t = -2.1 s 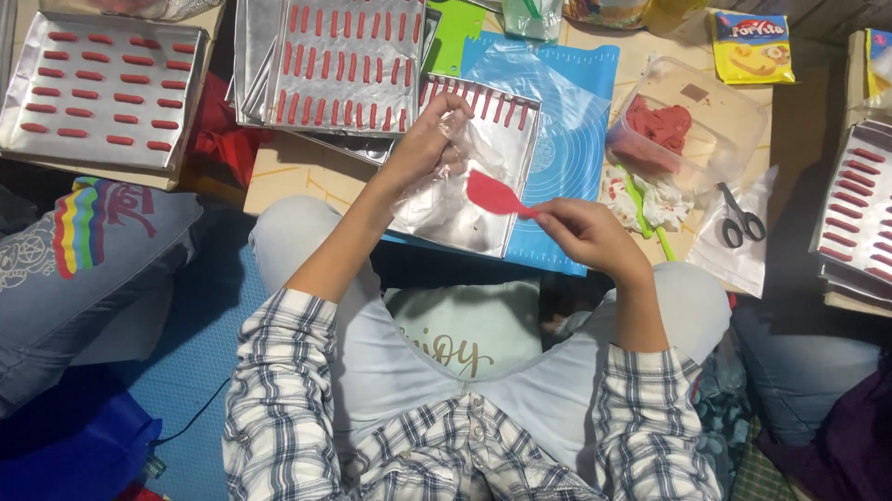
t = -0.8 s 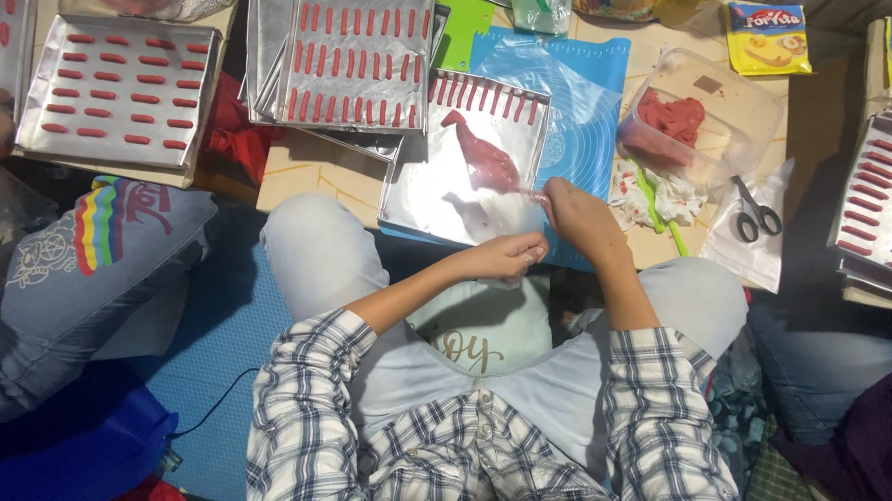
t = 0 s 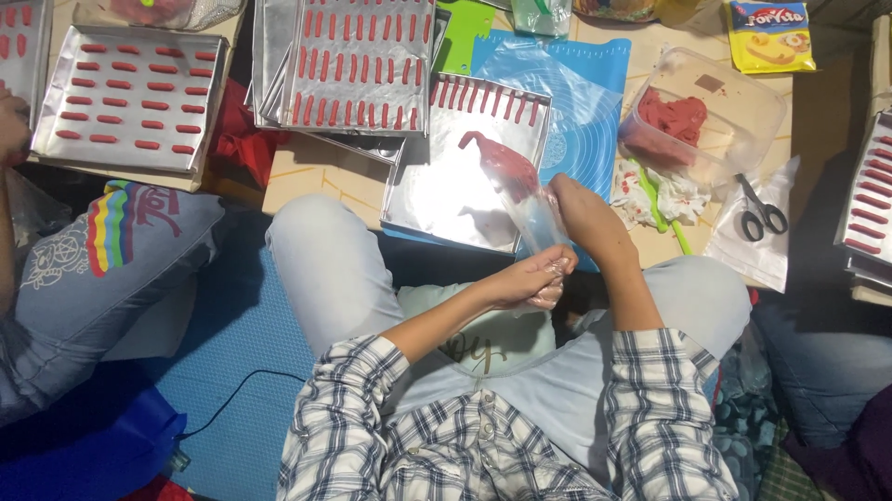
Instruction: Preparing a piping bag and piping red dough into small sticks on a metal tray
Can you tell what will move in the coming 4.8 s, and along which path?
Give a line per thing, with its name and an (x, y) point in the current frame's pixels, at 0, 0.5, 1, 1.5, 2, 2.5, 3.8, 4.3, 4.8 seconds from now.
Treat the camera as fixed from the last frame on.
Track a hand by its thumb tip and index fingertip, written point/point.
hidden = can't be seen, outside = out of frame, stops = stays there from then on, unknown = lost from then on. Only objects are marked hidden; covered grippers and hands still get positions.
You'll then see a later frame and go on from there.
red silicone spatula: (537, 189) (544, 183) (542, 203) (521, 213) (543, 220) (532, 241) (517, 212) (500, 208) (490, 212)
clear piping bag with red dough: (520, 188) (531, 183) (530, 207) (507, 212) (497, 200) (496, 197) (457, 183) (474, 200) (469, 216)
left hand: (565, 261)/(570, 268) (575, 264)/(581, 271) (475, 187)/(479, 173) (489, 195)/(493, 170) (452, 150)/(476, 151) (497, 153)/(477, 150) (430, 168)/(436, 169) (504, 221)/(513, 219) (539, 241)/(548, 247)
right hand: (557, 198)/(558, 199) (565, 198)/(558, 191) (550, 202)/(540, 194) (527, 217)/(518, 225) (568, 247)/(554, 226) (543, 249)/(553, 257) (536, 224)/(535, 221) (524, 219)/(529, 217) (528, 223)/(531, 210)

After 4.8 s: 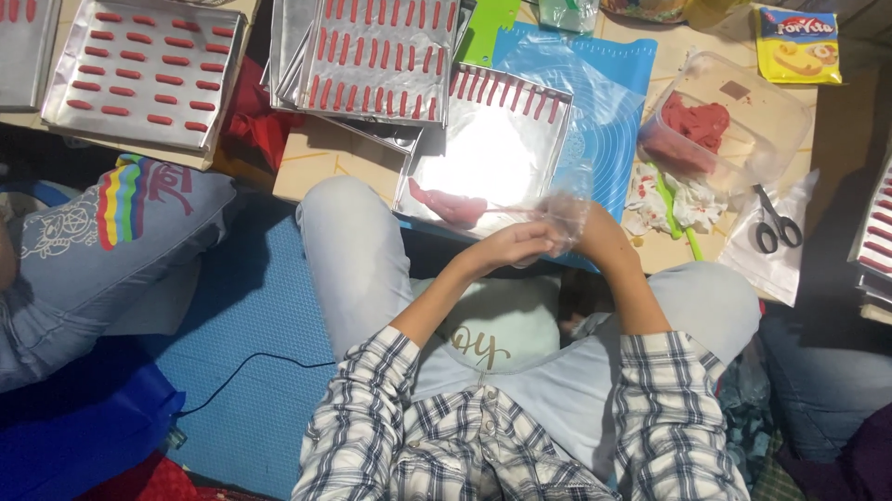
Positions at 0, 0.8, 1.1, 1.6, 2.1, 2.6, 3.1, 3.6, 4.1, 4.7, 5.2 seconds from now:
red silicone spatula: (502, 210) (527, 187) (554, 188) (539, 203) (560, 209) (578, 213) (538, 214) (505, 215) (535, 232) (538, 216) (547, 211)
clear piping bag with red dough: (481, 213) (508, 201) (517, 174) (515, 189) (537, 192) (516, 198) (506, 208) (485, 210) (507, 233) (517, 219) (525, 212)
left hand: (550, 241)/(559, 248) (588, 261)/(594, 264) (541, 212)/(548, 211) (501, 190)/(507, 181) (517, 191)/(528, 179) (500, 202)/(511, 183) (561, 212)/(572, 209) (552, 238)/(563, 242) (550, 286)/(578, 298) (578, 291)/(609, 287) (467, 194)/(480, 179)
right hand: (540, 223)/(543, 210) (565, 213)/(556, 192) (572, 198)/(576, 203) (569, 206)/(572, 208) (589, 220)/(588, 216) (602, 223)/(597, 219) (553, 228)/(557, 219) (543, 234)/(542, 220) (563, 251)/(562, 234) (550, 228)/(554, 219) (551, 225)/(560, 219)

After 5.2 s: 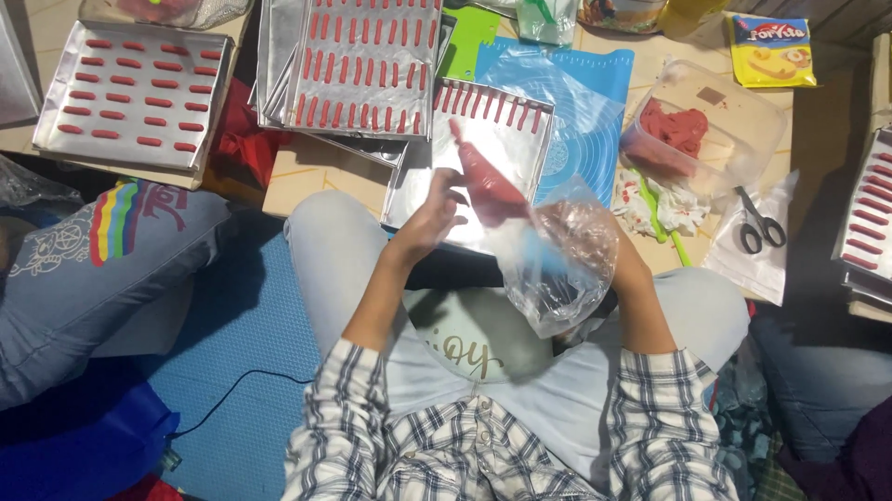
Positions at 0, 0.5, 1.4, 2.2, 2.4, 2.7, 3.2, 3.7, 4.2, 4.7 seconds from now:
red silicone spatula: (534, 214) (533, 215) (652, 194) stops
clear piping bag with red dough: (513, 216) (511, 209) (492, 198) (498, 235) (496, 244) (505, 243) (540, 223) (551, 218) (565, 211) (530, 213)
metal tray with one row of dough sticks: (470, 167) (470, 167) (470, 167) (470, 167) (470, 167) (470, 167) (471, 167) (506, 173) (542, 174) (545, 174)
left hand: (454, 199)/(468, 183) (475, 166)/(506, 170) (507, 212)/(493, 179) (512, 246)/(509, 198) (512, 257)/(508, 207) (520, 251)/(524, 217) (415, 257)/(432, 226) (482, 258)/(497, 256) (542, 268)/(537, 258) (448, 200)/(438, 175)
right hand: (538, 228)/(548, 222) (566, 235)/(570, 225) (538, 214)/(561, 153) (483, 275)/(474, 257) (481, 282)/(473, 260) (483, 272)/(479, 247) (512, 241)/(514, 215) (526, 233)/(529, 207) (543, 219)/(541, 198) (518, 228)/(527, 197)

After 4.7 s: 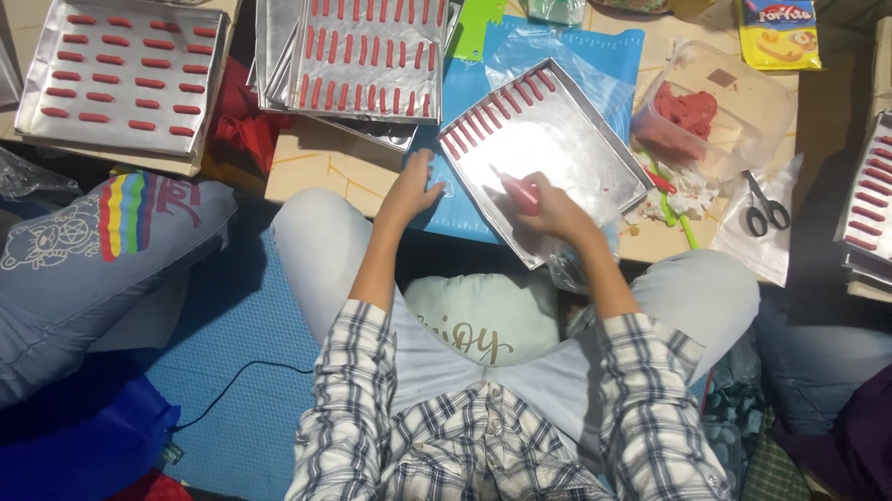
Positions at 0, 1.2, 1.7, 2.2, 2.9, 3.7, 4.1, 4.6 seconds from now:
clear piping bag with red dough: (530, 202) (501, 199) (510, 201) (506, 205) (504, 204) (505, 201) (530, 198) (507, 196)
left hand: (445, 188)/(435, 162) (464, 179)/(454, 154) stops
right hand: (518, 217)/(527, 185) (494, 209)/(509, 188) (491, 206)/(516, 196) (492, 212)/(514, 195) (503, 214)/(513, 194) (502, 215)/(515, 193) (507, 201)/(529, 191) (494, 205)/(513, 188)

